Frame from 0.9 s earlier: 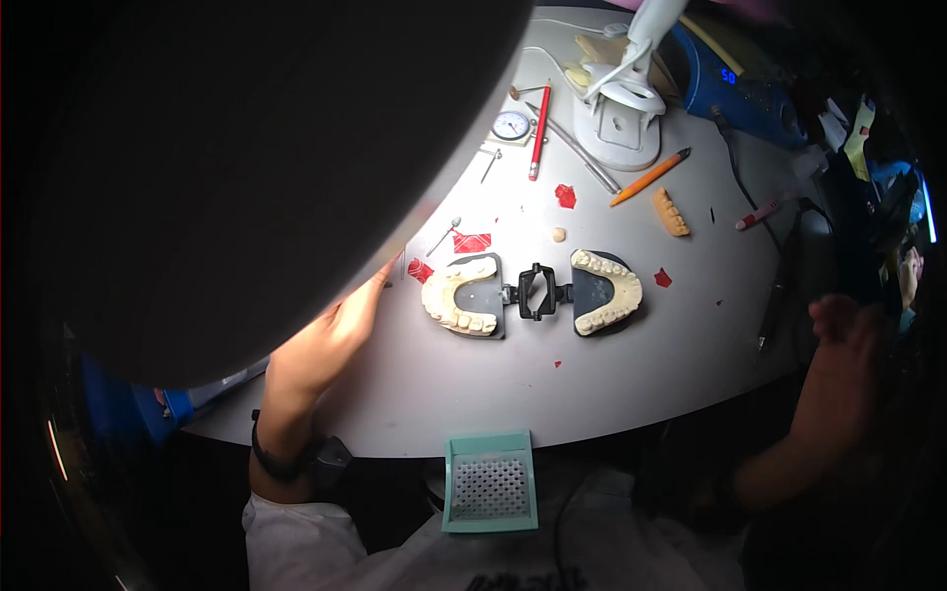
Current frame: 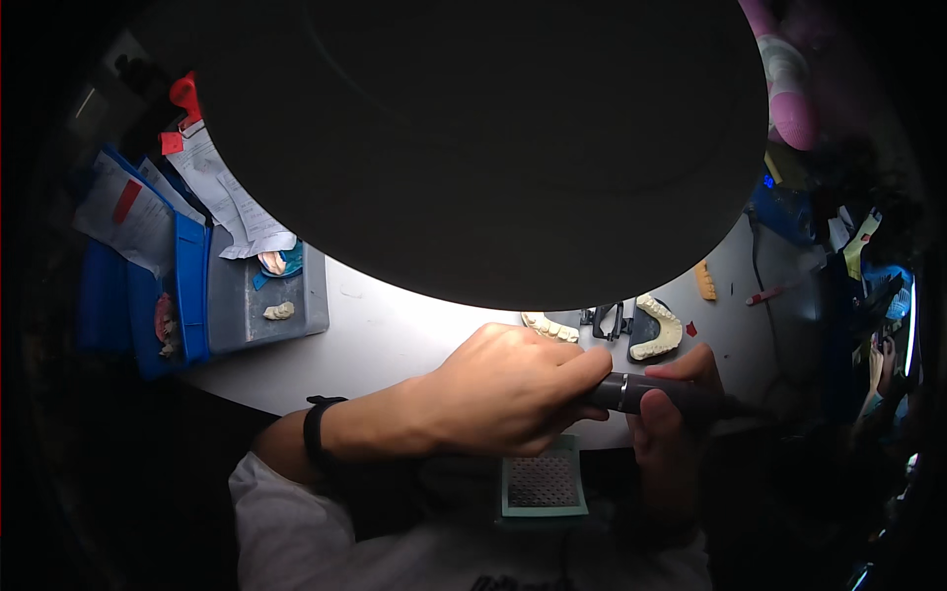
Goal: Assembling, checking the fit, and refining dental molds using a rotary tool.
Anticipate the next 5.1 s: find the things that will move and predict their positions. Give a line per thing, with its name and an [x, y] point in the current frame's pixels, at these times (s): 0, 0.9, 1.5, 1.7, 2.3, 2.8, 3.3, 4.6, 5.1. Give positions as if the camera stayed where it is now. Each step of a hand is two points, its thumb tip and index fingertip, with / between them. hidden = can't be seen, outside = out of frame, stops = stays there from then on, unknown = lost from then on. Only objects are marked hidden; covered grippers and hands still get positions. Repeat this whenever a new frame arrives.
dark rotary handpiece: [651, 394] [718, 368] [632, 379] [632, 378] [620, 372] [765, 388] [761, 344] stops
small ivory dental crown: [552, 330] [552, 330] [552, 330] [552, 330] [552, 330] [552, 330] [552, 330] [552, 330] [568, 346]
thin metal bur: hidden hidden hidden hidden hidden [721, 416] [743, 402] [746, 394] [746, 394]
left hand: [588, 432]/[588, 391] [468, 257]/[465, 240] [516, 272]/[546, 252] [517, 271]/[546, 247] [586, 323]/[600, 290] [525, 348]/[538, 313] [538, 360]/[542, 341] [532, 348]/[545, 328] [542, 343]/[553, 330]
right hand: [651, 399]/[661, 379] [771, 378]/[743, 370] [630, 430]/[661, 373] [626, 424]/[656, 370] [608, 387]/[623, 326] [816, 357]/[776, 348] [773, 307]/[776, 327] [595, 379]/[603, 367] [574, 357]/[579, 340]

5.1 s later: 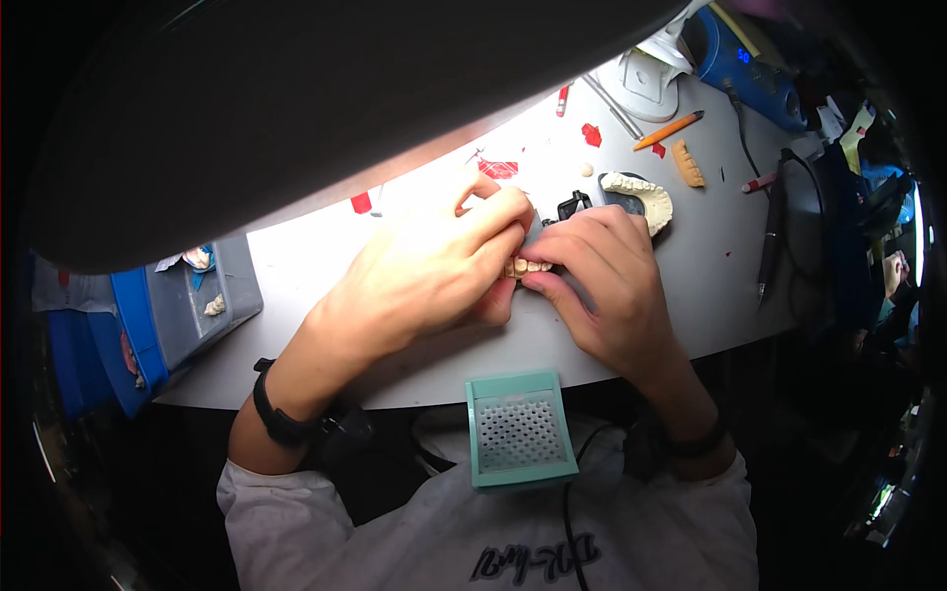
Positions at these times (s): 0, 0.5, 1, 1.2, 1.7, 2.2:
small ivory dental crown: [519, 266] [542, 266] [570, 266] [570, 266] [572, 265] hidden
left hand: [494, 267]/[502, 249] [484, 222]/[491, 200] [296, 214]/[314, 186] [351, 183]/[327, 170] [379, 191]/[367, 181] [451, 220]/[460, 185]
right hand: [536, 277]/[537, 255] [536, 274]/[538, 258] [603, 278]/[611, 263] [590, 279]/[597, 260] [589, 276]/[599, 261] [549, 179]/[526, 145]

